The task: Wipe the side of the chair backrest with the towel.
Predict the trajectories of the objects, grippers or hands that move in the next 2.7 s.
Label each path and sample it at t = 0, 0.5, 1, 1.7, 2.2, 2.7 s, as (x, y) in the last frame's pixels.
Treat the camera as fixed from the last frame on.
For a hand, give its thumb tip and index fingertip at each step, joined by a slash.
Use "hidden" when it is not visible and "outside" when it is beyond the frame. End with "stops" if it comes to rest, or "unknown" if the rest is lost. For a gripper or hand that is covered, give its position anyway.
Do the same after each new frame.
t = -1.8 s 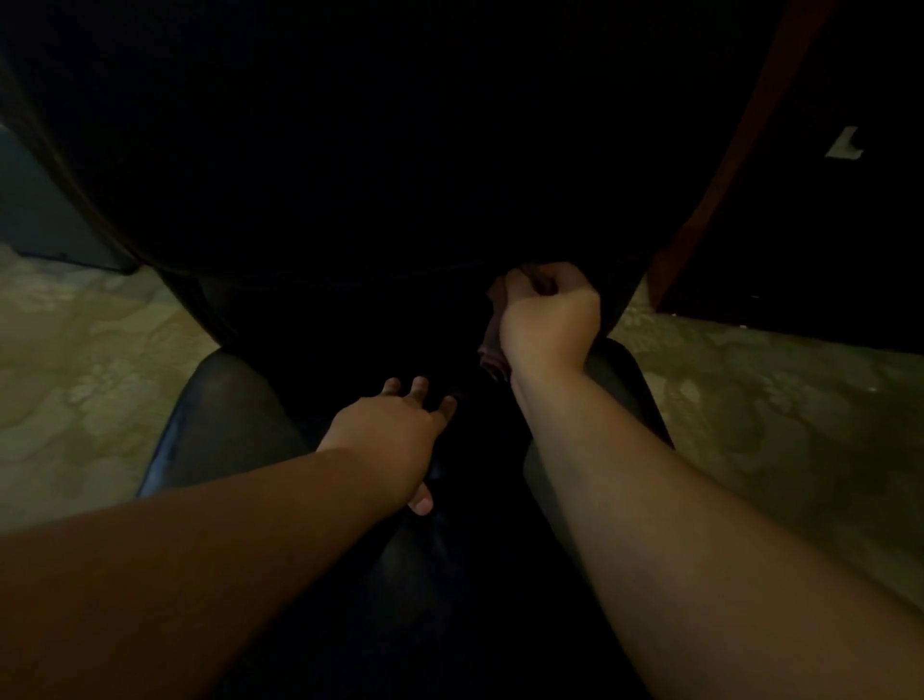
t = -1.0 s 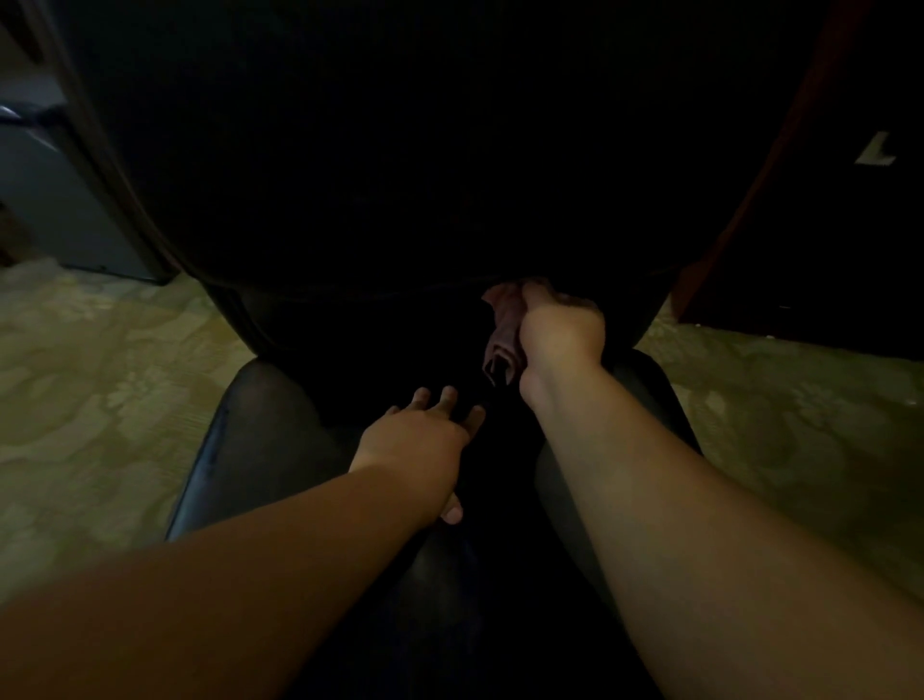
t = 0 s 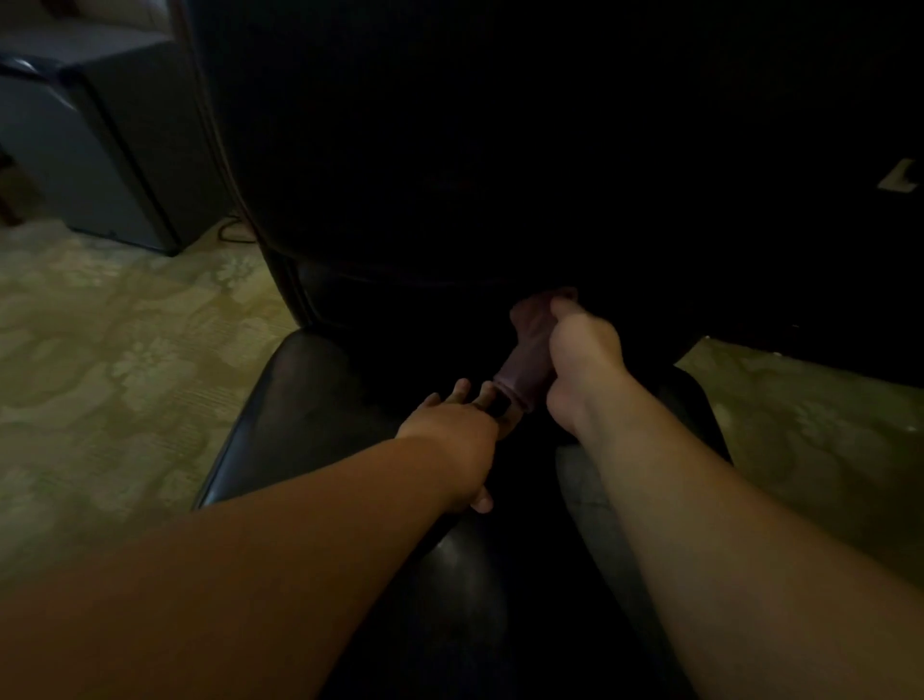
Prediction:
purple towel: (530, 349) (554, 354) (583, 357) (592, 366) (595, 368) (571, 354)
black leather office chair: (488, 286) (536, 294) (596, 287) (636, 306) stops
left hand: (480, 499)/(511, 401) (488, 499)/(542, 404) (502, 507)/(570, 421) (503, 511)/(588, 434) (497, 512)/(582, 432) (503, 512)/(574, 434)
right hand: (544, 306)/(524, 311) (582, 306)/(568, 314) (623, 321)/(595, 322) (651, 348)/(624, 348) (628, 337)/(603, 338) (606, 324)/(582, 323)

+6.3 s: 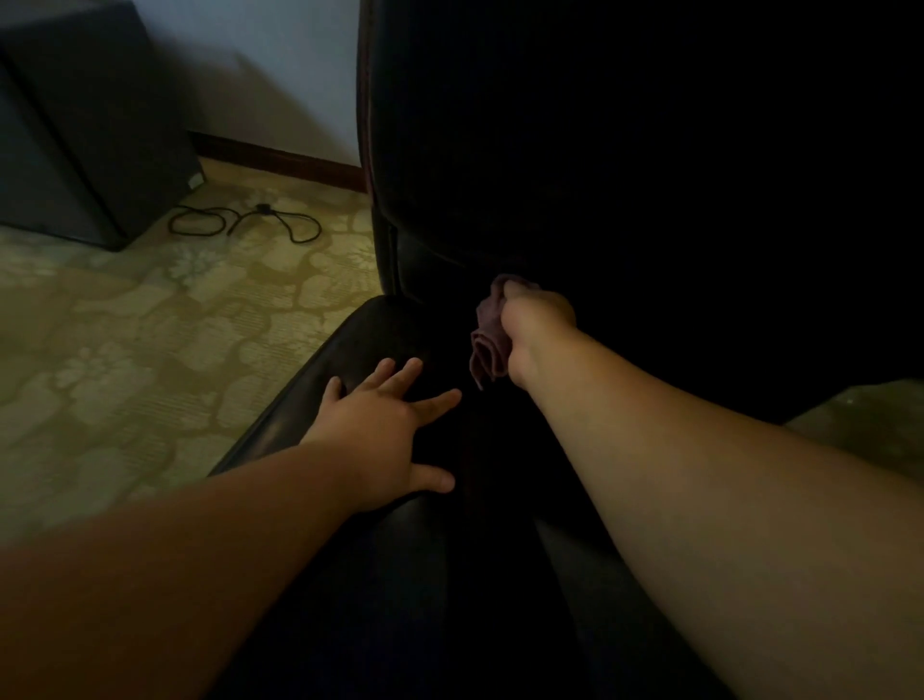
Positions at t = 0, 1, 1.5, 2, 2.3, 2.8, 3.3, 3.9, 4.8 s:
purple towel: (492, 329) (454, 330) (425, 326) (387, 332) (362, 336) (306, 363) (295, 364) (224, 382) (269, 391)
black leather office chair: (599, 296) (547, 303) (528, 302) (498, 303) (472, 302) (415, 322) (393, 330) (373, 335) (392, 332)
left hand: (455, 478)/(461, 380) (445, 482)/(442, 385) (442, 486)/(438, 388) (430, 481)/(429, 394) (424, 499)/(417, 406) (310, 525)/(315, 422) (314, 523)/(311, 425) (308, 536)/(302, 448) (308, 555)/(297, 453)
right hand: (526, 331)/(507, 321) (427, 338)/(421, 271) (449, 374)/(453, 339) unknown

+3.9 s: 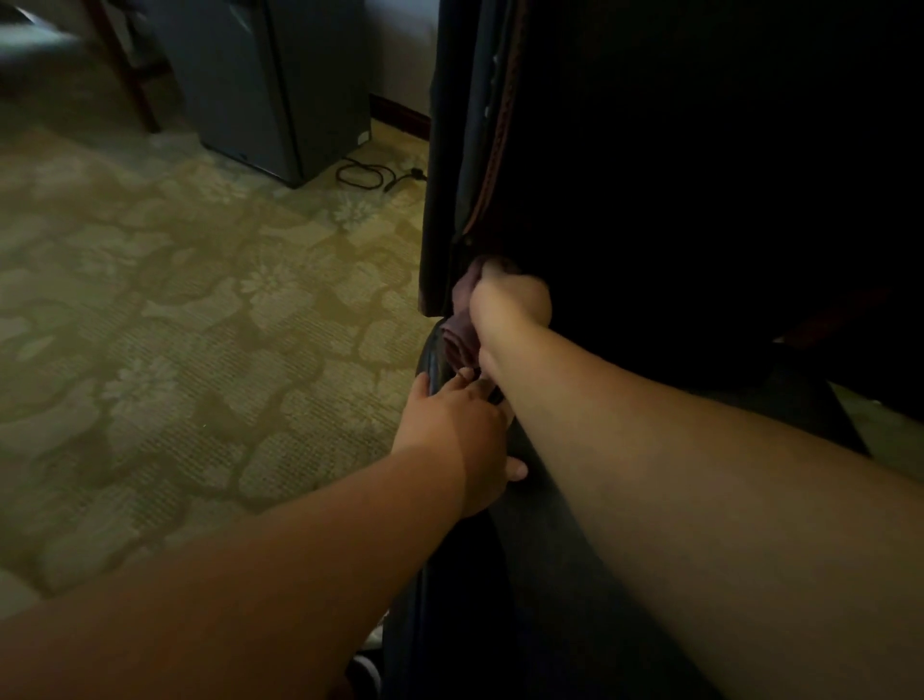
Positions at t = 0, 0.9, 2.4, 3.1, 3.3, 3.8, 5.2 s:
purple towel: (463, 315) (501, 331) (420, 558) (364, 534) (367, 535) (335, 551) (357, 668)
black leather office chair: (614, 303) (634, 304) (591, 387) (581, 378) (576, 378) (564, 385) (555, 403)
left hand: (525, 455)/(516, 384) (524, 469)/(515, 387) (292, 550)/(203, 389) (265, 510)/(259, 401) (250, 523)/(264, 423) (261, 520)/(262, 437) (252, 594)/(242, 506)
right hand: (440, 257)/(471, 230) (526, 283)/(513, 298) (414, 493)/(419, 474) (375, 463)/(361, 461) (384, 472)/(366, 465) (340, 475)/(325, 473) (362, 587)/(342, 570)

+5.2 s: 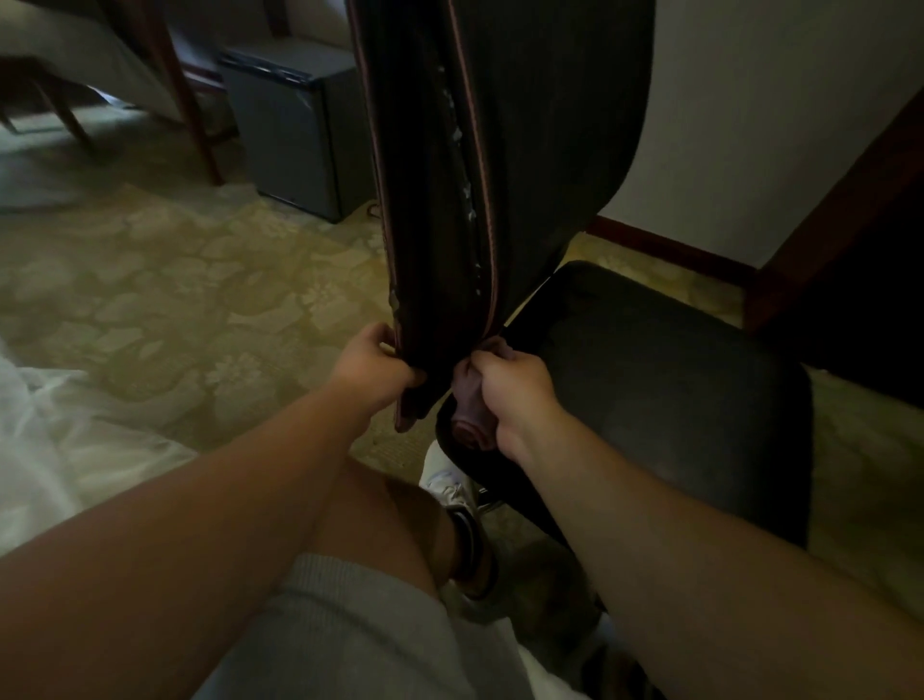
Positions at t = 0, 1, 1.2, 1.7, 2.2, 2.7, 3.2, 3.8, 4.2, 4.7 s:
purple towel: (472, 395) (502, 373) (492, 384) (504, 394) (506, 382) (498, 381) (506, 376) (509, 370) (524, 360) (519, 355)
black leather office chair: (549, 281) (549, 258) (545, 263) (556, 265) (559, 270) (557, 263) (559, 260) (570, 247) (577, 232) (572, 229)
left hand: (421, 374)/(410, 344) (427, 360)/(411, 332) (430, 357)/(418, 328) (438, 354)/(426, 328) (440, 348)/(428, 312) (440, 343)/(426, 314) (442, 345)/(430, 315) (450, 325)/(417, 282) (440, 300)/(420, 270) (436, 299)/(416, 272)
right hand: (473, 360)/(464, 355) (485, 332)/(483, 331) (493, 347)/(484, 342) (508, 363)/(503, 357) (499, 339)/(492, 343) (494, 335)/(482, 338) (505, 328)/(498, 334) (509, 319)/(499, 320) (514, 310)/(509, 313) (517, 297)/(516, 313)

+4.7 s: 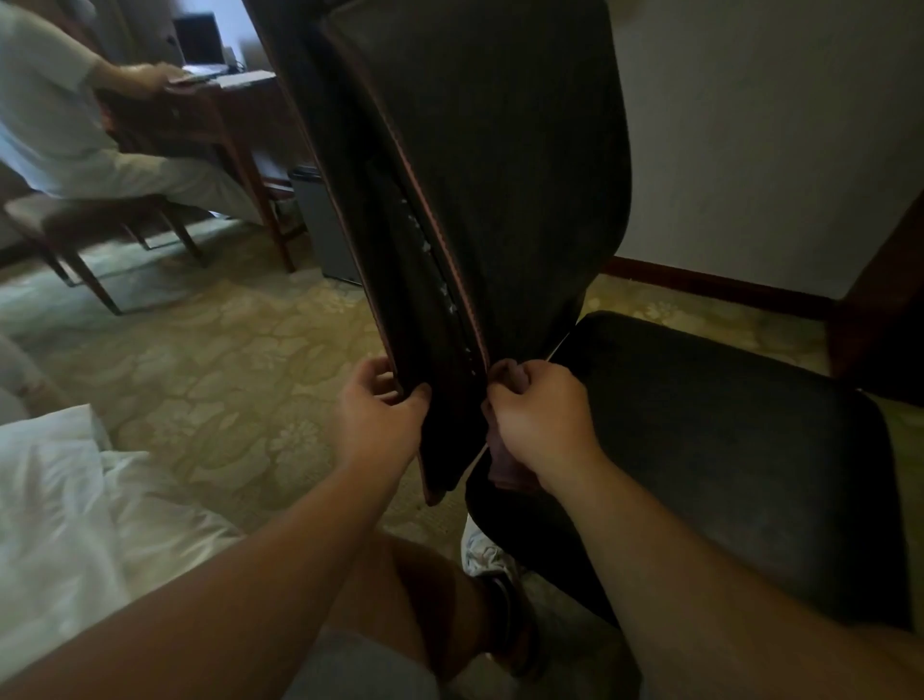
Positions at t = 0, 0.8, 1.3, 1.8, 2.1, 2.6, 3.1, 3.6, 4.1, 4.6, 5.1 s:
purple towel: (502, 430) (511, 412) (510, 404) (512, 396) (503, 365) (520, 359) (516, 350) (512, 349) (509, 341) (507, 341) (503, 330)
black leather office chair: (549, 303) (550, 302) (547, 299) (551, 290) (550, 286) (552, 280) (552, 278) (551, 276) (550, 268) (546, 267) (547, 259)
left hand: (422, 379)/(404, 355) (425, 365)/(408, 340) (425, 366)/(408, 337) (427, 345)/(398, 303) (423, 339)/(404, 303) (423, 341)/(405, 309) (423, 341)/(406, 311) (422, 342)/(403, 312) (423, 343)/(405, 313) (426, 346)/(404, 310) (430, 317)/(398, 266)
right hand: (497, 373)/(497, 389) (492, 365)/(492, 377) (492, 358)/(492, 365) (494, 357)/(490, 355) (484, 357)/(493, 347) (499, 347)/(501, 337) (492, 340)/(494, 331) (488, 335)/(492, 329) (489, 326)/(494, 317) (482, 324)/(487, 314) (479, 316)/(486, 305)

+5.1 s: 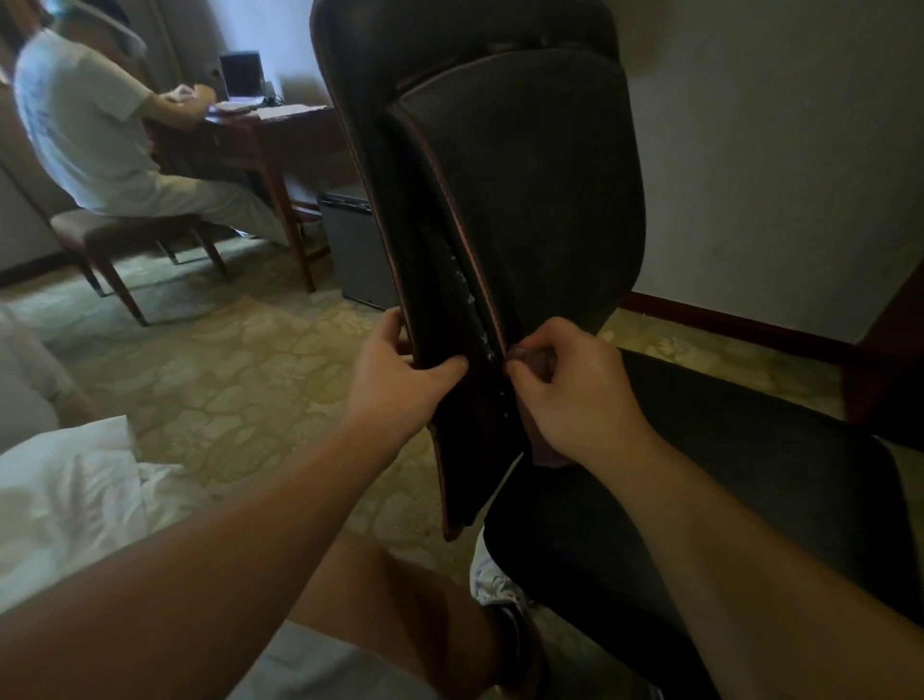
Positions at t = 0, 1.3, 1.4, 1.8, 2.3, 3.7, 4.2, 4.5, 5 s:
purple towel: (534, 372) (537, 353) (530, 352) (517, 338) (486, 347) (483, 305) (478, 301) (465, 307) (468, 295)
black leather office chair: (577, 309) (571, 284) (570, 278) (571, 270) (553, 279) (558, 249) (554, 244) stops
left hand: (466, 356)/(439, 308) (463, 329)/(434, 279) (463, 325)/(434, 272) (456, 311)/(430, 261) (421, 327)/(405, 273) (434, 312)/(410, 257) (424, 290)/(405, 243) (426, 273)/(399, 223) (425, 273)/(398, 222)
right hand: (512, 358)/(519, 348) (509, 342)/(516, 332) (509, 343)/(514, 331) (491, 327)/(498, 319) (462, 336)/(467, 326) (458, 299)/(470, 292) (455, 294)/(466, 285) (448, 297)/(458, 290) (447, 281)/(458, 275)

